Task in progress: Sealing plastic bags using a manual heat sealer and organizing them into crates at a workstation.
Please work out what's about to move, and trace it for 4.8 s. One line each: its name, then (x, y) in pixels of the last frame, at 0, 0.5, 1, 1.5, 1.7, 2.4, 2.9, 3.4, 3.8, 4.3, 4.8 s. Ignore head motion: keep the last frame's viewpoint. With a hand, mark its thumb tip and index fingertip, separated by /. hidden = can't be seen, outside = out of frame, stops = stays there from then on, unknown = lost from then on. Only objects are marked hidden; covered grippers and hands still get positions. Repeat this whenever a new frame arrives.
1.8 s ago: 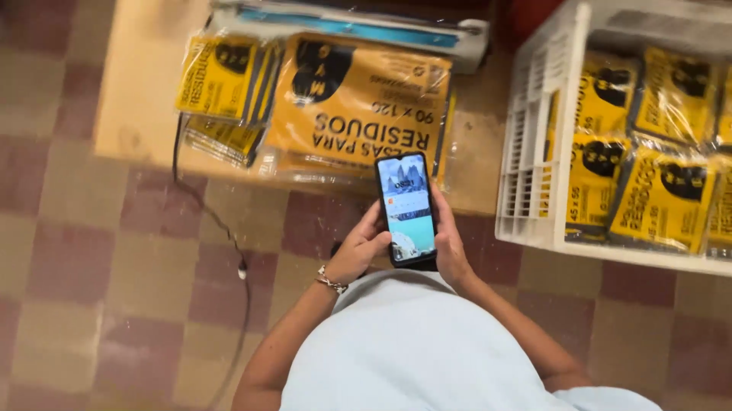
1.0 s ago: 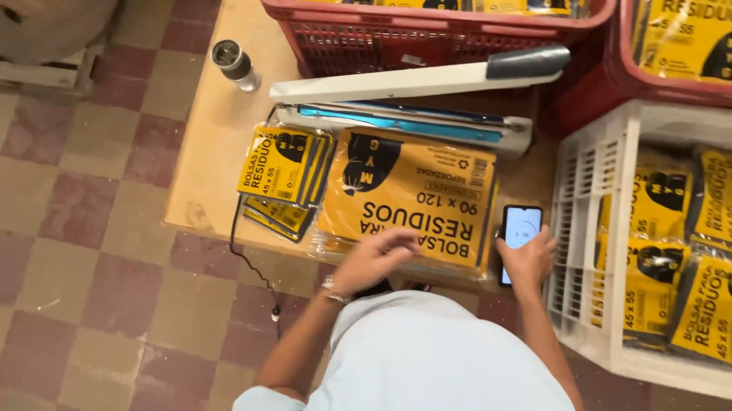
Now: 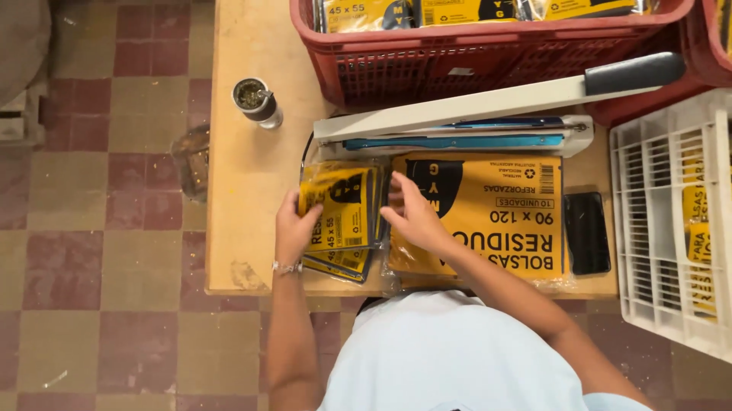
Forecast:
heat sealer with white lever and black grip: (492, 104) (492, 104) (492, 104) (492, 104) (492, 104) (492, 104) (492, 104) (470, 115) (459, 123) (463, 118) (466, 115)
small yellow pack of trash bags: (336, 208) (434, 221) (419, 192) (411, 181) (416, 176) (418, 171) (417, 171) (419, 172) (419, 172) (413, 178) (414, 178)
small yellow pack of trash bags: hidden (462, 182) (501, 184) (504, 173) (504, 171) (502, 171) (516, 163) (503, 170) stops
left hand: (326, 211)/(316, 195) (399, 187)/(400, 181) (395, 156)/(395, 157) (374, 152)/(372, 150) (394, 151)/(383, 150) (478, 191)/(454, 154) (489, 198)/(477, 158) (502, 213)/(504, 172) (494, 200)/(486, 170) (389, 172)/(364, 165) (390, 171)/(375, 164)
right hand: (383, 213)/(392, 176) (507, 172)/(496, 176) (530, 151)/(542, 137) (471, 195)/(484, 156) (471, 194)/(483, 155) (472, 199)/(480, 159) (510, 170)/(511, 156) (521, 95)/(543, 104) (504, 112)/(520, 102) stops

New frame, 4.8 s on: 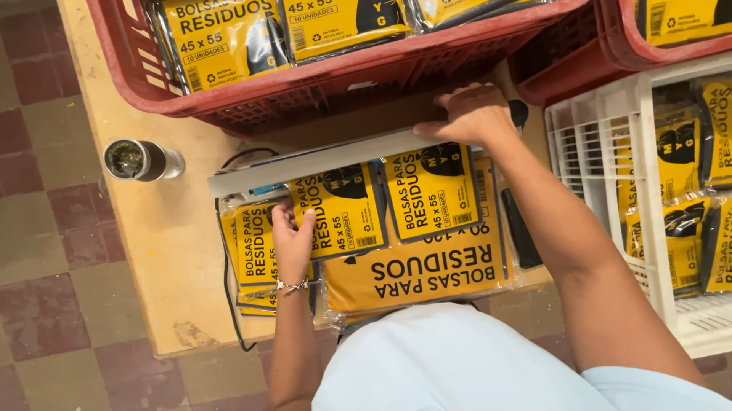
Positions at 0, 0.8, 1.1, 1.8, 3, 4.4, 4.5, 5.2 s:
heat sealer with white lever and black grip: (368, 150) (388, 163) stops
small yellow pack of trash bags: (339, 210) (339, 213) (335, 211) (382, 281) hidden (722, 174) stops
small yellow pack of trash bags: (431, 191) (431, 191) (431, 191) (468, 227) hidden hidden hidden hidden
small yellow pack of trash bags: (260, 243) (260, 243) (260, 243) (260, 243) (279, 238) (379, 310) (383, 302) (336, 217)
left hand: (308, 211)/(294, 203) (316, 220)/(304, 218) (316, 227)/(292, 207) (362, 291)/(347, 262) (273, 236)/(227, 247) (330, 275)/(339, 258) (332, 269)/(344, 252) (285, 194)/(281, 197)
right hand: (411, 130)/(440, 108) (439, 113)/(441, 110) (480, 187)/(490, 191) (495, 235)/(506, 218) (579, 204)/(572, 173) (429, 295)/(422, 282) (441, 274)/(433, 273) (458, 154)/(468, 143)

